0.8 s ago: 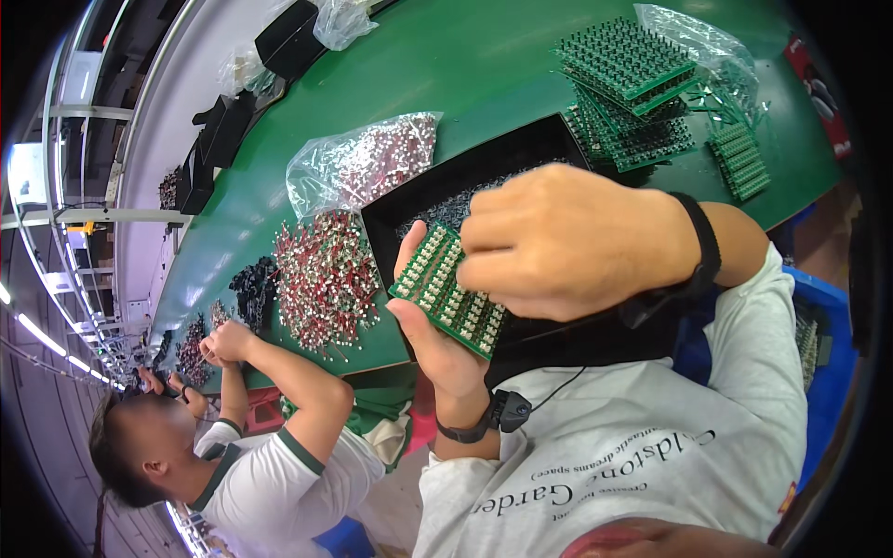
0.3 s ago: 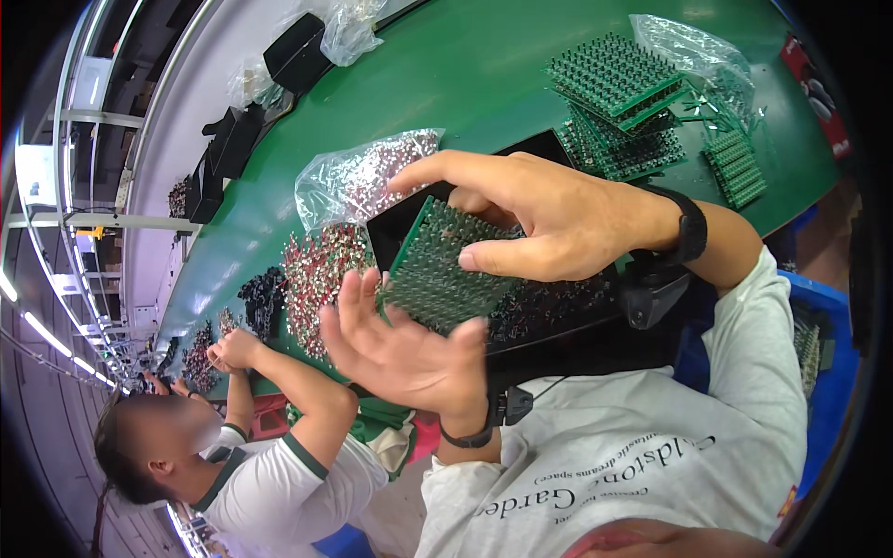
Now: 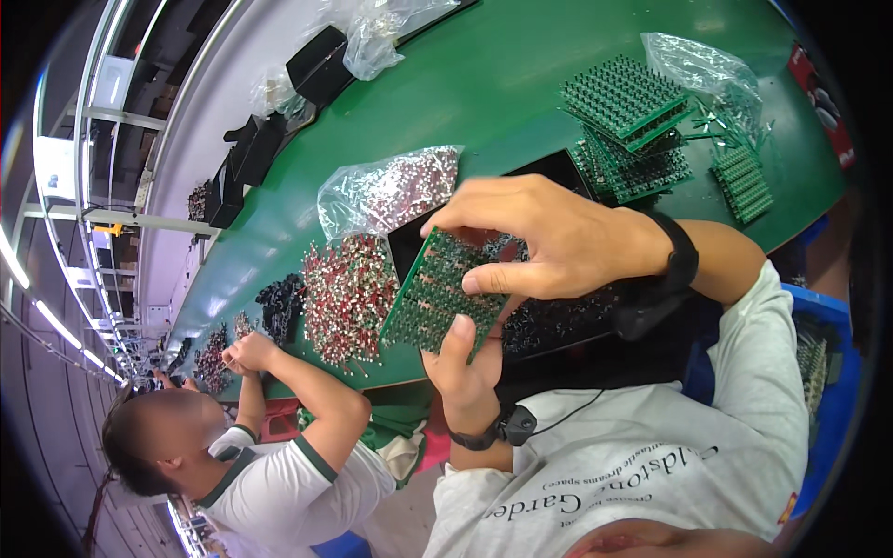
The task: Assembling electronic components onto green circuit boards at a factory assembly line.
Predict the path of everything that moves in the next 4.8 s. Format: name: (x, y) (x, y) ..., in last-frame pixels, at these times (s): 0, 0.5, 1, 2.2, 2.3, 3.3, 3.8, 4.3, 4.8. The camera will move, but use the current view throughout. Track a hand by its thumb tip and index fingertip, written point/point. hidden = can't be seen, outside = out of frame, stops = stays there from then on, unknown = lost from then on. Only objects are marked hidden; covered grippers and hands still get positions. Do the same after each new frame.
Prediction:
green circuit board panel: (444, 296) (468, 297) (464, 293) (472, 298) (474, 297) (463, 300) (465, 299) (466, 302) (457, 303)
left hand: (461, 324)/(446, 247) (496, 311)/(465, 256) (491, 305)/(465, 252) (506, 311)/(456, 258) (507, 310)/(457, 257) (495, 311)/(444, 261) (498, 312)/(446, 261) (499, 315)/(445, 266) (492, 316)/(439, 265)
right hand: (480, 276)/(437, 230) (488, 259)/(470, 248) (489, 250)/(482, 230) (492, 257)/(497, 236) (494, 256)/(499, 235) (494, 248)/(497, 228) (487, 265)/(492, 244) (490, 264)/(498, 244) (492, 262)/(487, 242)

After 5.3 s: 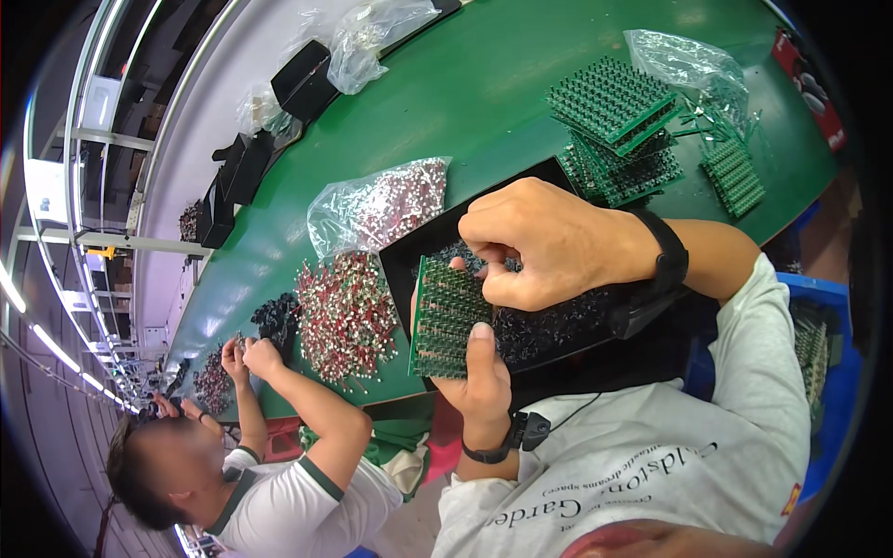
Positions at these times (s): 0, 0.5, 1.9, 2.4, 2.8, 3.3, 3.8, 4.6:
green circuit board panel: (451, 319) (456, 321) (439, 324) (445, 324) (442, 328) (444, 323) (469, 325) (473, 315)
left hand: (489, 328)/(432, 278) (492, 333)/(437, 282) (480, 332)/(425, 279) (475, 332)/(417, 283) (472, 335)/(411, 284) (476, 333)/(425, 284) (498, 327)/(438, 285) (505, 333)/(454, 281)
right hand: (498, 276)/(498, 255) (494, 286)/(496, 264) (500, 283)/(513, 261) (500, 291)/(506, 272) (501, 294)/(502, 274) (490, 279)/(487, 260) (485, 300)/(465, 290) (508, 300)/(492, 285)

